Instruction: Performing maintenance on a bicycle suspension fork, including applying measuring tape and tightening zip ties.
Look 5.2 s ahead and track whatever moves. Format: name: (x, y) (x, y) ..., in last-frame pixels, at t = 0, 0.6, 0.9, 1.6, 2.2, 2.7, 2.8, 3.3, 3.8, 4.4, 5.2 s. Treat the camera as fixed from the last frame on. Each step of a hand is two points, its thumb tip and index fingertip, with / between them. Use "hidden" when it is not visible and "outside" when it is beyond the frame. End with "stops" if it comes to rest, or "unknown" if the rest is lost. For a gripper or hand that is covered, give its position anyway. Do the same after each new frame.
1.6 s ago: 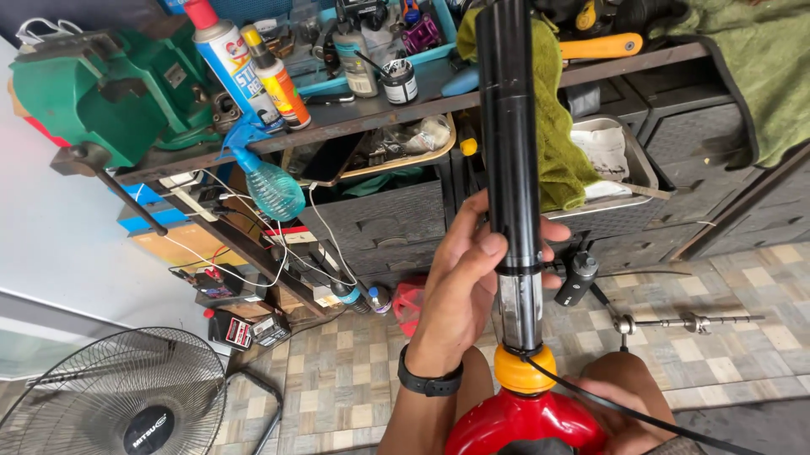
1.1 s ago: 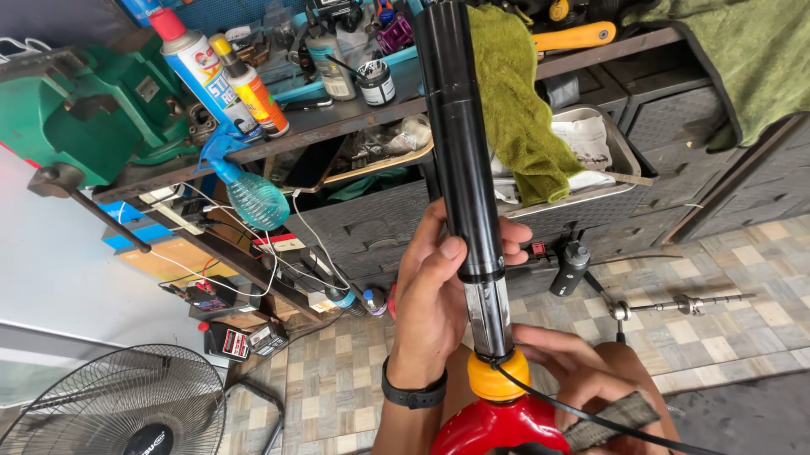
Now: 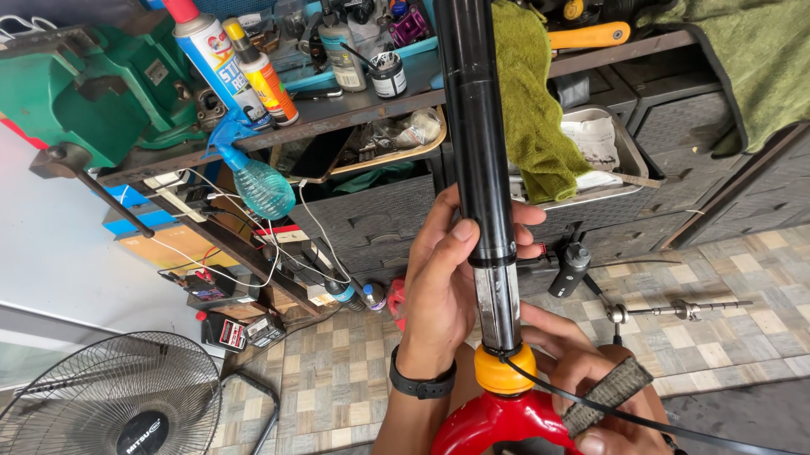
red and black bicycle suspension fork: (499, 306) (499, 300) (500, 300) (491, 282) (477, 283) (499, 282) (500, 288) (506, 282) (508, 275) (501, 281) (498, 279)
flat metal needle bearing strip: (607, 396) (603, 376) (605, 366) (602, 381) (599, 396) (638, 387) (630, 396) (623, 390) (593, 343) (546, 295) (527, 291)
left hand: (467, 223)/(492, 191) (469, 214)/(481, 170) (506, 255)/(488, 171) (485, 240)/(485, 216) (469, 246)/(471, 230) (489, 245)/(492, 231) (487, 245)/(490, 234) (495, 240)/(498, 232) (515, 266)/(475, 249) (509, 277)/(475, 266) (505, 283)/(474, 266)
right hand: (588, 429)/(566, 413) (584, 413)/(562, 395) (582, 399)/(568, 383) (582, 402)/(568, 397) (576, 419)/(568, 413) (612, 424)/(604, 396) (604, 425)/(597, 418) (601, 422)/(591, 401) (585, 370)/(582, 364) (553, 324)/(560, 307) (545, 328)/(547, 304)

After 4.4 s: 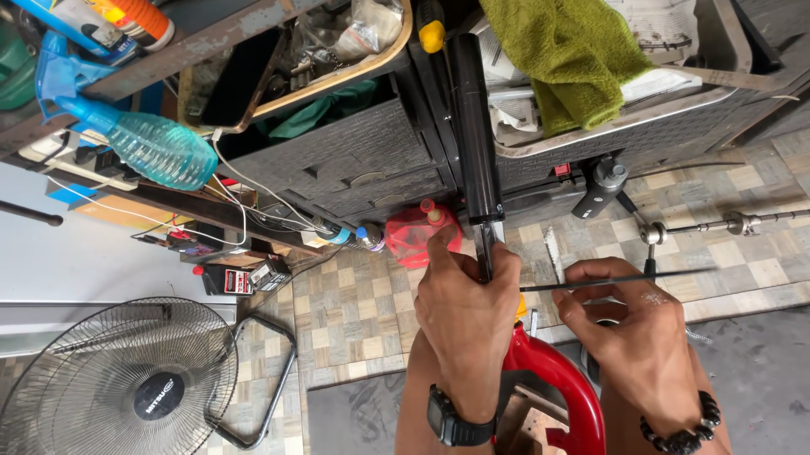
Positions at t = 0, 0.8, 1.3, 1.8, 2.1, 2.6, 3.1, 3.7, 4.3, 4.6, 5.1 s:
flat metal needle bearing strip: (556, 262) (528, 261) (523, 264) (516, 262) (518, 260) (514, 263) (512, 260) stops
right hand: (562, 305)/(575, 276) (550, 315)/(555, 278) (544, 314)/(554, 280) (537, 317)/(547, 285) (539, 313)/(546, 272) (532, 311)/(538, 276) (534, 314)/(538, 275) (534, 314)/(539, 273) (531, 313)/(537, 272) (528, 315)/(531, 274) (534, 311)/(539, 270)

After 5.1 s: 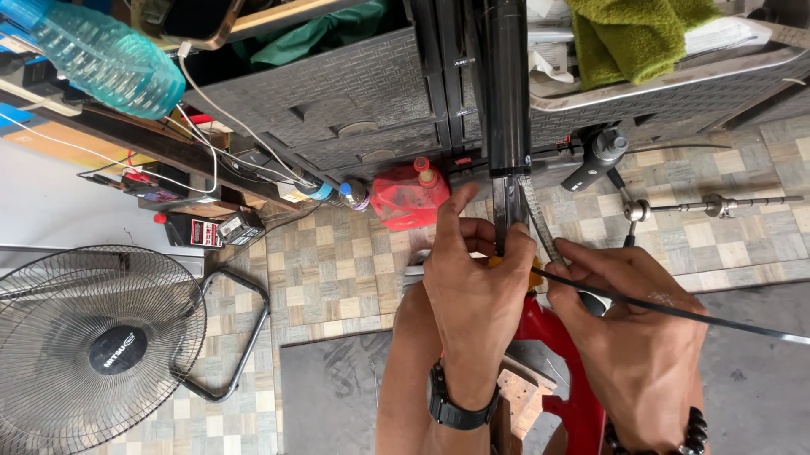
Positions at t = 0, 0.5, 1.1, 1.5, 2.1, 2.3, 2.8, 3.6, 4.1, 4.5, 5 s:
red and black bicycle suspension fork: (510, 215) (492, 221) (475, 218) (467, 211) (469, 211) (469, 210) (469, 211) (465, 209) stops
flat metal needle bearing strip: (538, 224) (522, 230) (497, 225) (488, 217) (488, 217) (489, 217) (488, 217) (483, 209) (480, 203) (479, 199) (470, 187)
left hand: (518, 229)/(474, 189) (501, 241)/(460, 204) (480, 229)/(450, 208) (472, 225)/(446, 205) (473, 222)/(448, 205) (474, 223)/(438, 201) (473, 222)/(442, 205) (468, 220)/(439, 200) stops
right hand: (559, 285)/(570, 241) (544, 286)/(554, 247) (519, 268)/(520, 235) (510, 262)/(511, 233) (511, 259)/(514, 233) (512, 259)/(511, 237) (512, 261)/(513, 237) (493, 246)/(498, 220) (486, 230)/(496, 216) (483, 212)/(490, 189) (473, 194)/(482, 186)

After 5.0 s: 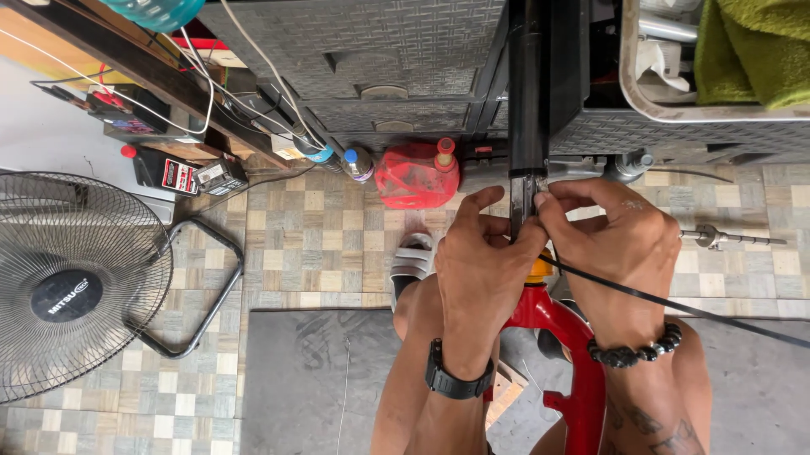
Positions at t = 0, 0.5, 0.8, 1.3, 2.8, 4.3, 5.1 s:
red and black bicycle suspension fork: (526, 212) (527, 212) (527, 210) (527, 209) (532, 202) (534, 223) (736, 323)
flat metal needle bearing strip: (543, 190) (542, 189) (544, 207) (546, 213) (548, 185) (554, 204) outside
left hand: (534, 221)/(496, 194) (536, 222)/(498, 192) (533, 220)/(496, 190) (530, 220)/(496, 188) (537, 221)/(505, 191) (546, 237)/(516, 213) outside/(721, 279)
right hand: (548, 198)/(557, 190) (545, 198)/(556, 195) (548, 188)/(558, 186) (553, 189)/(559, 181) (555, 182)/(562, 180) (561, 206)/(572, 199) outside

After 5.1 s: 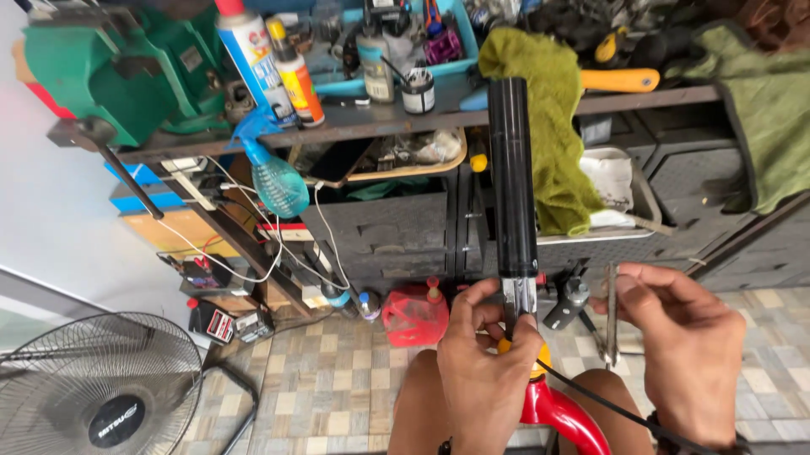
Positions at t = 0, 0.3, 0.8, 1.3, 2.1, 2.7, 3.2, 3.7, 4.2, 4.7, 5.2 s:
red and black bicycle suspension fork: (520, 305) (537, 285) (561, 300) (552, 285) (537, 292) stops
flat metal needle bearing strip: (611, 313) (616, 297) (601, 281) (586, 255) (592, 272) (576, 310) (561, 282) (560, 293) (554, 295) stops
left hand: (526, 318)/(498, 281) (544, 295)/(516, 269) (570, 305)/(539, 279) (561, 308)/(537, 287) (547, 313)/(525, 293) (550, 296)/(510, 275) (506, 246)/(513, 248) (513, 294)/(515, 303) (516, 344)/(518, 356) (519, 337)/(521, 354) (517, 329)/(518, 343)
right hand: (626, 284)/(620, 272) (636, 266)/(611, 275) (615, 250)/(588, 252) (597, 226)/(576, 231) (602, 251)/(590, 245) (579, 289)/(575, 282) (569, 271)/(571, 266) (559, 270)/(563, 266) stops

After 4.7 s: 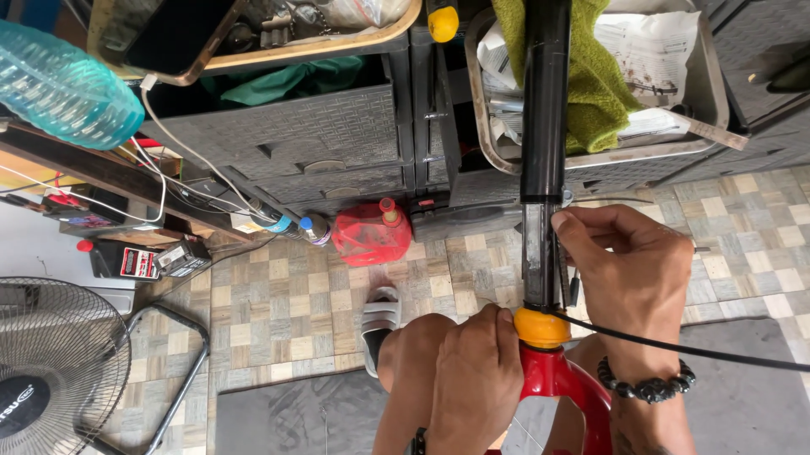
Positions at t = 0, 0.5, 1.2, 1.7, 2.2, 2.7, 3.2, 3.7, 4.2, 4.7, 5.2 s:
red and black bicycle suspension fork: (542, 253) (541, 249) (543, 246) (544, 247) (544, 245) (545, 246) (545, 246) (551, 246) (569, 232) (554, 236) (550, 237)
flat metal needle bearing strip: (561, 259) (559, 253) (562, 249) (563, 251) (563, 244) (564, 243) (564, 246) (568, 245) (572, 234) stops
left hand: (505, 317)/(507, 337) (503, 311)/(503, 324) (594, 16)/outside (584, 16)/outside (580, 16)/outside (579, 19)/outside (583, 19)/(541, 12) (586, 19)/(547, 10) (589, 15)/(572, 42) (579, 13)/(551, 32) (514, 275)/(507, 253)
right hand: (566, 218)/(570, 213) (570, 214)/(574, 209) (570, 210)/(577, 204) (570, 204)/(599, 198) (567, 266)/(581, 252) (566, 261)/(579, 251) (589, 252)/(590, 241) (573, 277)/(583, 271) (579, 266)/(594, 264) (578, 266)/(585, 250) (578, 281)/(590, 260)

